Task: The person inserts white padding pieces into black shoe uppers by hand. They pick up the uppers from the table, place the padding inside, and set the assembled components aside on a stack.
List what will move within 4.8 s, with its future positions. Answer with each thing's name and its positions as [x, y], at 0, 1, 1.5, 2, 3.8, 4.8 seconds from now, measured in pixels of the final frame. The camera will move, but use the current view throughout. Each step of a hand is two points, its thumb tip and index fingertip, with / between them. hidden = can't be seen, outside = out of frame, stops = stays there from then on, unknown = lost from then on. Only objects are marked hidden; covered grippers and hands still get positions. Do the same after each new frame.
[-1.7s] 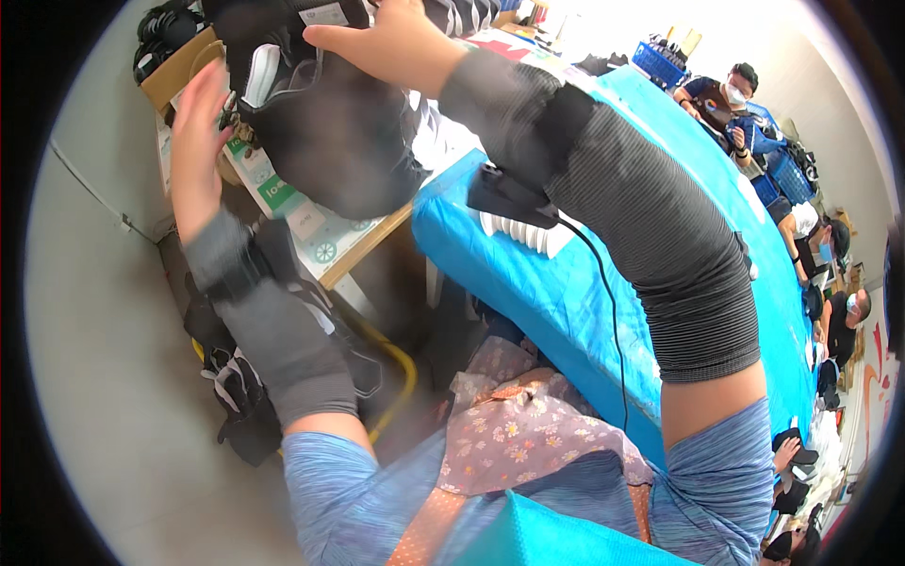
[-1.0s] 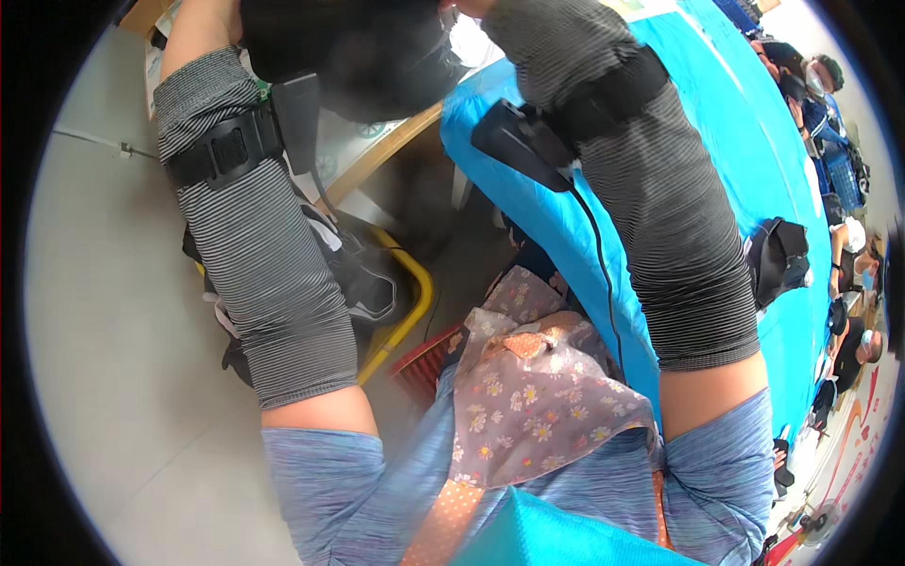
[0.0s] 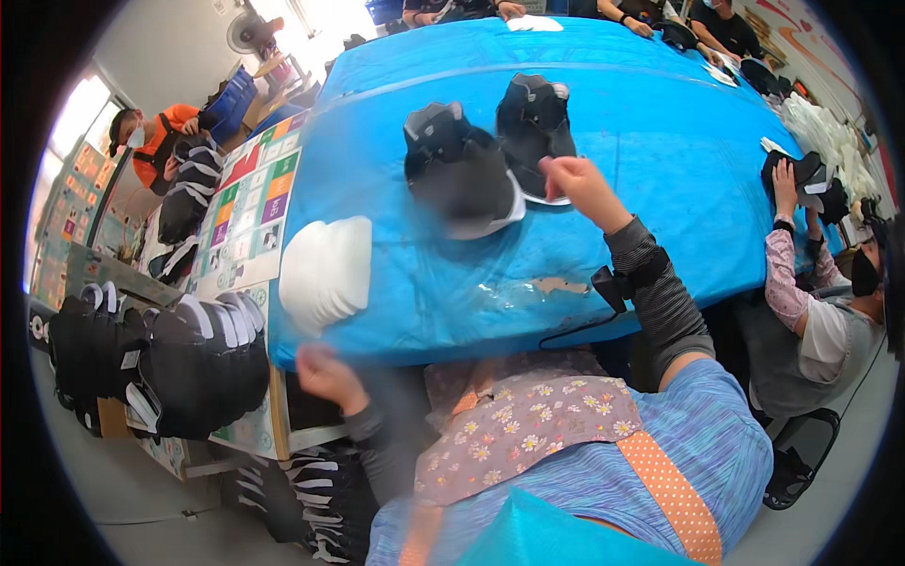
black shoe upper: [536, 134] [610, 136] [731, 178] [718, 167] stops
black shoe upper: [461, 173] [461, 173] [461, 173] [461, 173] [528, 265] [534, 253]
left hand: [304, 346]/[322, 347] [429, 246]/[435, 267] [438, 244]/[437, 266] [472, 249]/[474, 229] [339, 274]/[314, 260] [309, 294]/[311, 292]
right hand: [543, 169]/[547, 189] [659, 151]/[650, 154] [739, 215]/[733, 217] [605, 220]/[604, 222] [561, 254]/[551, 243] [554, 248]/[548, 236]

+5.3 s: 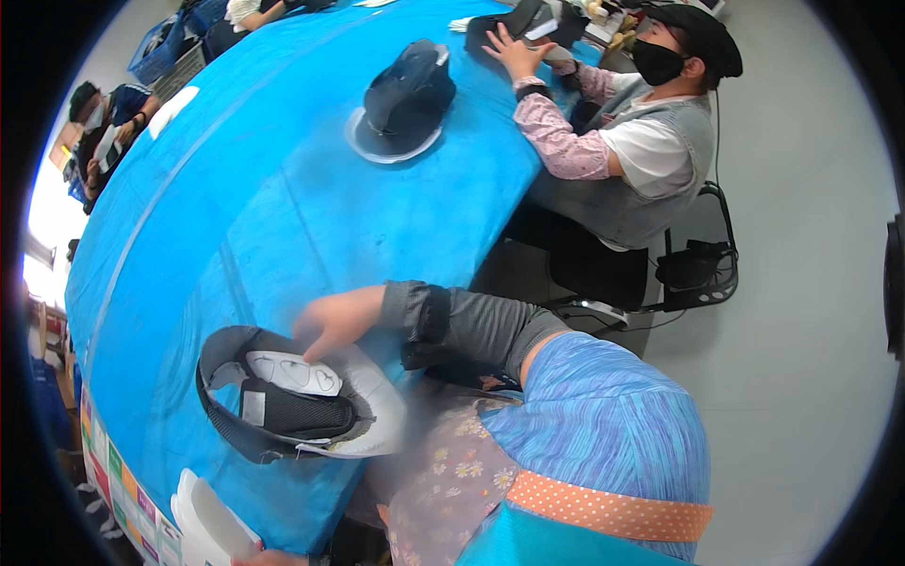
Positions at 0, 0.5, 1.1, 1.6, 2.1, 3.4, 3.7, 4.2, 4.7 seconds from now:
black shoe upper: [297, 396] [266, 411] [266, 411] [266, 411] [266, 411] [290, 428] [310, 427] [321, 460] [320, 462]
white padding piece: [215, 521] [221, 544] [277, 488] [245, 476] [287, 528] [288, 418] [294, 355] [259, 474] [262, 485]
left hand: [232, 558]/[225, 558] outside [247, 522]/[227, 505] [294, 492]/[178, 489] [332, 502]/[254, 477] [197, 405]/[190, 373] [221, 433]/[206, 387] [257, 512]/[226, 465] unknown
right hand: [310, 366]/[302, 347] [294, 324]/[287, 314] [317, 442]/[281, 460] [313, 471]/[266, 469] [347, 503]/[290, 470] [351, 433]/[278, 346] [361, 404]/[312, 275] [336, 494]/[285, 413] [328, 498]/[281, 431]

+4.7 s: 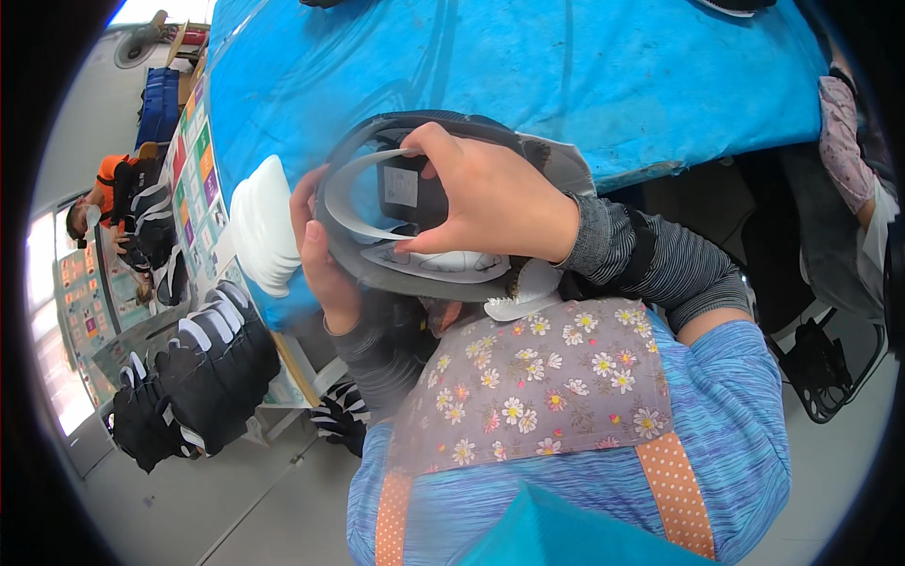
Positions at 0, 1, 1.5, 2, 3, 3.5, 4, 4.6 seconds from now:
black shoe upper: [430, 207] [424, 211] [422, 208] [423, 210] [430, 205] [429, 206] [446, 173] [452, 164]
white padding piece: [344, 195] [338, 202] [341, 192] [348, 206] [358, 206] [360, 212] [349, 201] [356, 191]
right hand: [410, 250]/[412, 148] [404, 250]/[405, 146] [399, 241]/[402, 138] [394, 250]/[398, 149] [386, 244]/[401, 162] [389, 244]/[400, 169] [393, 258]/[374, 223] [400, 234]/[373, 205]

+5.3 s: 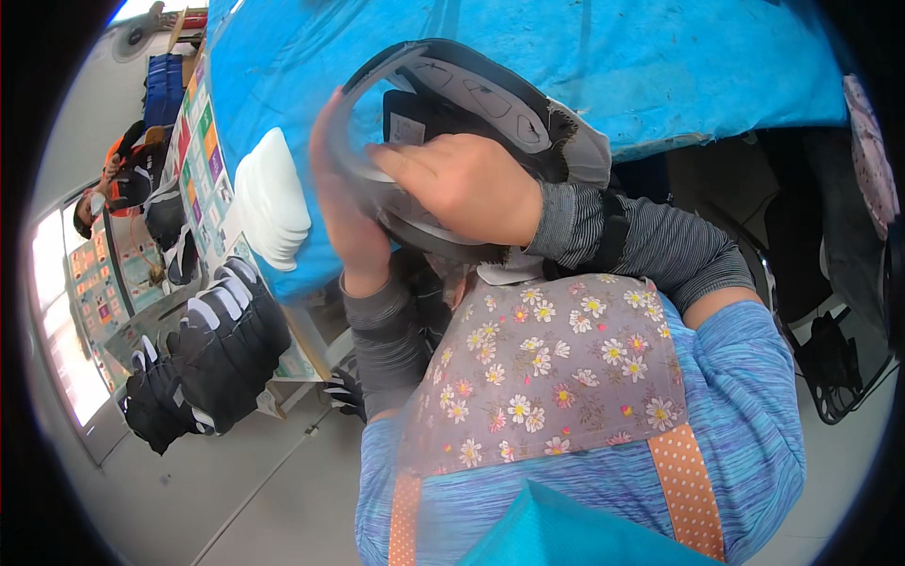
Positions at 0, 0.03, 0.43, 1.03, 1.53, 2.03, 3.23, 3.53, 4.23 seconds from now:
black shoe upper: [460, 127] [461, 127] [461, 129] [467, 131] [441, 195] [465, 164] stops
left hand: [333, 171]/[331, 96] [350, 173]/[330, 96] [374, 224]/[324, 114] [373, 180]/[324, 106] [356, 172]/[319, 127] [351, 150]/[322, 106] [343, 119]/[326, 118] [350, 105]/[335, 100] [358, 108]/[347, 100]
right hand: [406, 194]/[379, 154] [406, 194]/[379, 154] [415, 192]/[379, 152] [399, 208]/[398, 197] [403, 149]/[399, 135] [366, 70]/[367, 64] [374, 70]/[381, 64] [365, 85]/[368, 82] [365, 76]/[365, 69]

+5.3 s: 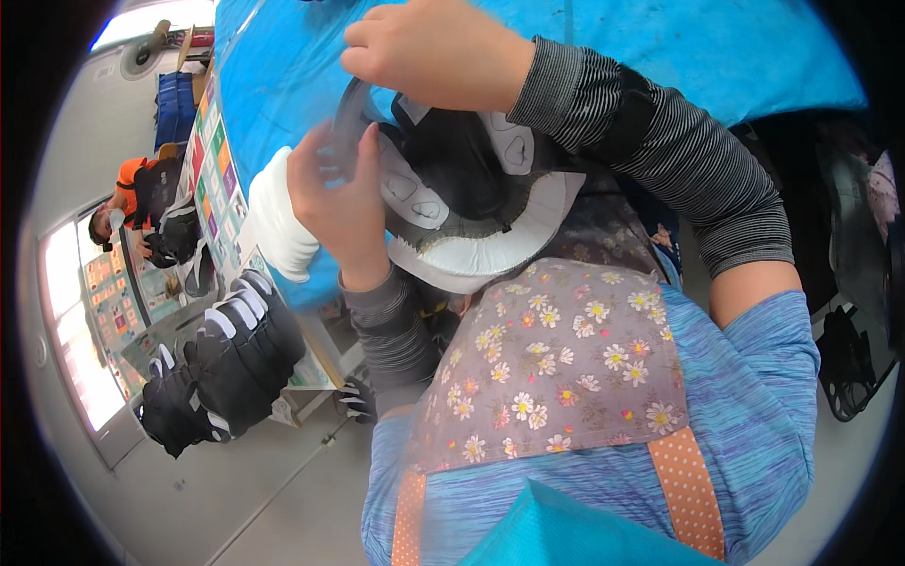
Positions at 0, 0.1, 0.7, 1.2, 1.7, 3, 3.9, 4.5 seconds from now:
black shoe upper: [460, 167] [459, 165] [460, 158] [460, 157] [458, 150] [450, 145] [444, 152] [310, 141]
left hand: [357, 129]/[335, 125] [355, 134]/[336, 129] [358, 118]/[348, 117] [360, 123]/[348, 119] [409, 179]/[318, 220] [356, 163]/[344, 162] [368, 125]/[365, 128] [240, 163]/[241, 141]
right hand: [386, 72]/[385, 65] [386, 71]/[386, 63] [435, 44]/[440, 36] [460, 45]/[461, 31] [498, 73]/[498, 27] [526, 83]/[510, 36] [444, 64]/[461, 52] [316, 90]/[306, 56]

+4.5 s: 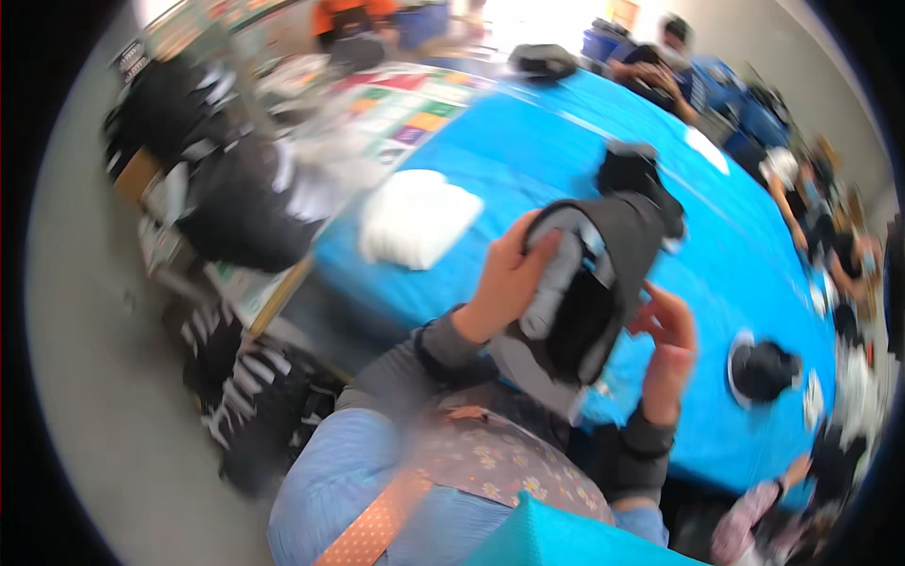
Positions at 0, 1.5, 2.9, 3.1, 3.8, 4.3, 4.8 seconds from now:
black shoe upper: [583, 290] [180, 171] [207, 196] [229, 205] [224, 212] [219, 201] [219, 201]
left hand: [557, 237]/[555, 221] [141, 194]/[106, 202] [145, 144]/[156, 136] [196, 136]/[194, 123] [172, 164]/[187, 158] [297, 267]/[290, 226] [495, 296]/[496, 275]
right hand: [652, 322]/[645, 292] [209, 98]/[220, 32] [160, 165]/[201, 98] [207, 165]/[250, 117] [190, 179]/[227, 140] [529, 244]/[528, 239] [669, 231]/[678, 237]

